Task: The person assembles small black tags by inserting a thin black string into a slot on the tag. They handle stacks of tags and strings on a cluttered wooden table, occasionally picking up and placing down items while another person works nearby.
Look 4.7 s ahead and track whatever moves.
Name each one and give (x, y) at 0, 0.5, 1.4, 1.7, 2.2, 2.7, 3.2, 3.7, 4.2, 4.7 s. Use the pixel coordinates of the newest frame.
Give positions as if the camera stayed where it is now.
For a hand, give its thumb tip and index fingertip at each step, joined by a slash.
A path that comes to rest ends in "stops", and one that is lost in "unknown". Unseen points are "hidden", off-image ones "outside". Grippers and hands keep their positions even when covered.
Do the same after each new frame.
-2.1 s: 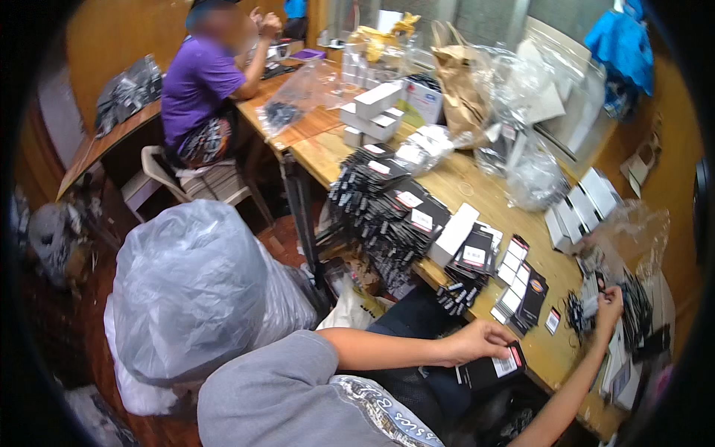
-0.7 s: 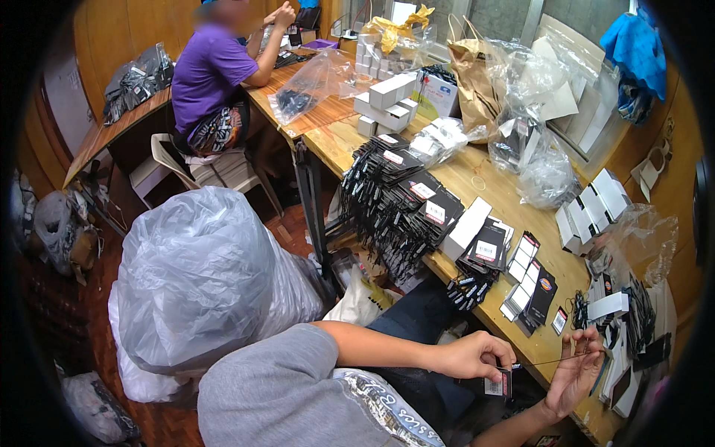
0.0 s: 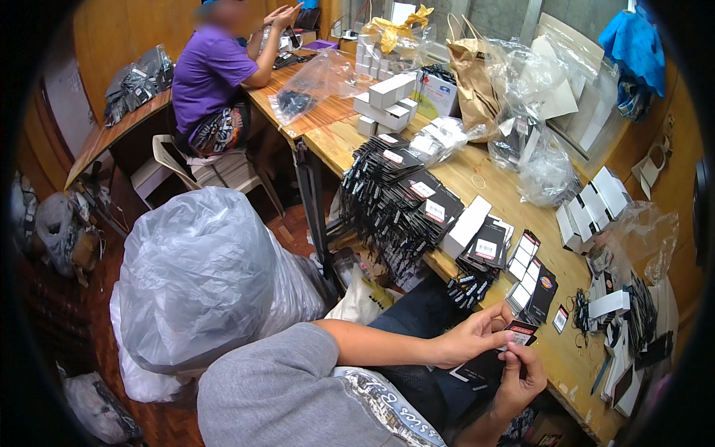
black hang tag set with barcode label: (505, 344) (503, 346) (500, 343) (509, 340) (501, 325) (505, 329) (503, 328) (491, 327) (497, 335) (490, 332)
thin black string with plastic seal: (508, 353) (510, 358) (512, 367) hidden hidden hidden hidden hidden hidden (497, 340)
left hand: (512, 336)/(515, 327) (500, 348)/(508, 329) (496, 343)/(506, 325) (502, 342)/(507, 322) (491, 332)/(499, 314) (489, 331)/(510, 322) (484, 330)/(508, 322) (481, 329)/(499, 311) (480, 338)/(504, 324) (484, 323)/(489, 319)
right hand: (509, 351)/(510, 347) (516, 357)/(517, 342) (521, 360)/(525, 359) (521, 353)/(528, 356) (512, 338)/(518, 340) (517, 335)/(522, 339) (516, 330)/(519, 333) (508, 343)/(517, 344) (502, 341)/(513, 341) (494, 341)/(505, 343)

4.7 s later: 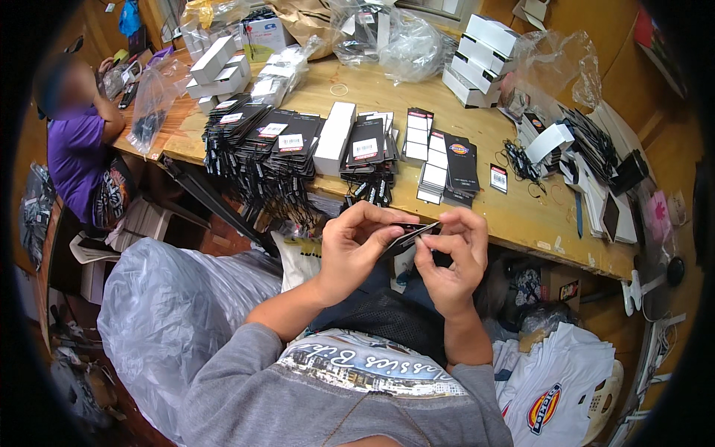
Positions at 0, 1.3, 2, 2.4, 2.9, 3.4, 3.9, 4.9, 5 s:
black hang tag set with barcode label: (409, 234) (381, 270) (365, 276) (366, 285) (374, 309) (391, 298) (379, 279) (385, 255) (385, 260)
thin black string with plastic seal: (422, 238) hidden hidden hidden (436, 298) (443, 288) (441, 268) (416, 231) (415, 233)
left hand: (395, 228)/(398, 221) (404, 237)/(410, 233) (401, 238)/(396, 241) (395, 249)/(387, 250) (393, 281)/(397, 284) (398, 283)/(396, 280) (389, 261)/(387, 255) (397, 235)/(391, 215) (399, 236)/(390, 216)
right hand: (421, 240)/(432, 237) (420, 245)/(428, 245) (413, 247)/(420, 246) (419, 260)/(426, 249) (432, 297)/(436, 291) (445, 284)/(440, 278) (439, 273)/(440, 257) (428, 235)/(425, 222) (427, 236)/(425, 225)

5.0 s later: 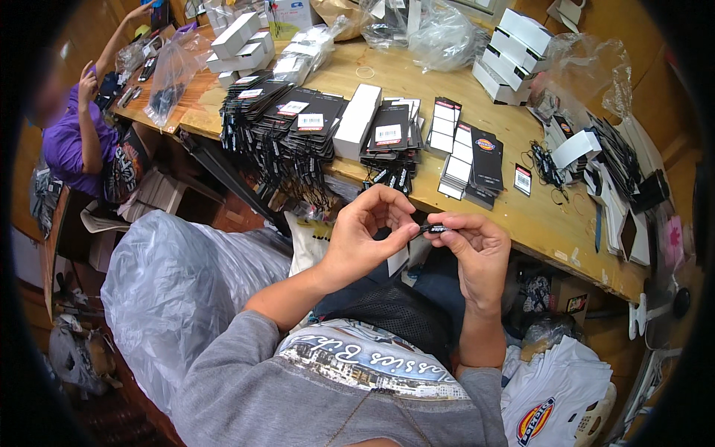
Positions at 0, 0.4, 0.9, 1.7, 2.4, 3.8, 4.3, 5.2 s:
black hang tag set with barcode label: (400, 255) (396, 246) (480, 262) (496, 286) (479, 286) (222, 113) stops
thin black string with plastic seal: (433, 228) (433, 236) (506, 248) (507, 240) (501, 245) hidden hidden hidden
left hand: (416, 230)/(409, 207) (422, 238)/(415, 218) (491, 242)/(486, 229) (509, 266)/(514, 258) (490, 275)/(493, 266) (314, 237)/(344, 234) (258, 417)/(291, 415) (269, 402)/(288, 394)
right hand: (446, 233)/(445, 221) (446, 238)/(441, 230) (507, 254)/(515, 242) (516, 232)/(518, 231) (519, 229)/(522, 226) (378, 394)/(356, 391) (398, 431)/(364, 424) (382, 400)/(342, 390)

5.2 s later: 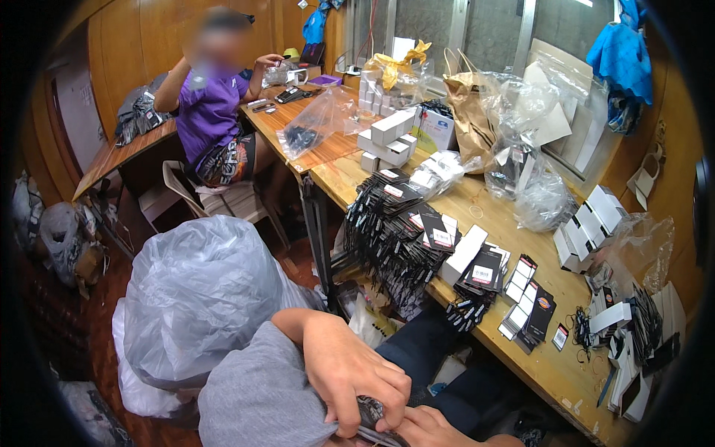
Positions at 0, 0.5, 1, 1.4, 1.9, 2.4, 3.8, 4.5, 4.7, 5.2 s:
black Dickies logo tag: (541, 313) (541, 313) (541, 313) (541, 313) (541, 313) (541, 313) (541, 313) (538, 312) (547, 305) (566, 309)
narrow tag with white panels: (520, 278) (520, 278) (520, 278) (520, 278) (520, 278) (520, 278) (520, 278) (517, 278) (522, 275) (546, 302)
left hand: (322, 428)/(340, 428) (329, 431)/(343, 432) (330, 428)/(343, 433) (333, 430)/(350, 443) (343, 418)/(363, 438) (339, 418)/(364, 432) (513, 256)/(517, 239) (511, 288)/(519, 252) (519, 271)/(535, 242) (563, 285)/(563, 272)
right hand: outside/(375, 442) outside/(369, 438) outside/(354, 442) outside outside/(360, 442) outside (553, 318)/(560, 297) (537, 319)/(553, 290) (546, 303)/(563, 282) (582, 296)/(596, 281)

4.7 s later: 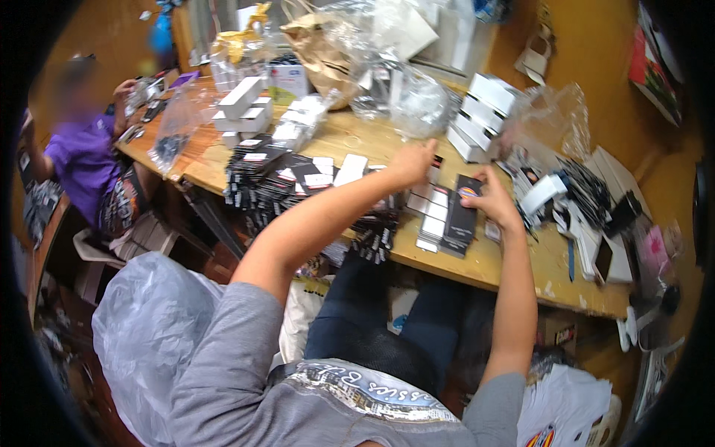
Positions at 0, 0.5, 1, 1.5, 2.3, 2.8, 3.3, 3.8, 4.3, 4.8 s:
black Dickies logo tag: (465, 206) (480, 204) (449, 235) (429, 304) (429, 310) (422, 308) (421, 312) (467, 312) hidden hidden
narrow tag with white panels: (425, 186) (450, 205) (434, 256) (408, 326) (406, 332) (403, 327) (404, 331) hidden hidden hidden
small barcode tag: (493, 230) (493, 230) (493, 230) (493, 230) (493, 230) (493, 230) (493, 232) (505, 223) (503, 227) (505, 229)
left hand: (422, 182)/(428, 149) (466, 180)/(461, 167) (458, 219)/(455, 206) (440, 282)/(431, 283) (435, 294)/(432, 287) (414, 298)/(408, 297) (413, 299)/(416, 298) (453, 306)/(458, 297) (459, 306)/(463, 293) (462, 301)/(465, 287)
right hand: (464, 204)/(474, 178) (496, 184)/(506, 165) (473, 211)/(485, 190) (497, 219)/(500, 207) (494, 223)/(496, 218) (509, 214)/(509, 209) (489, 233)/(499, 222) (511, 216)/(514, 212) stops

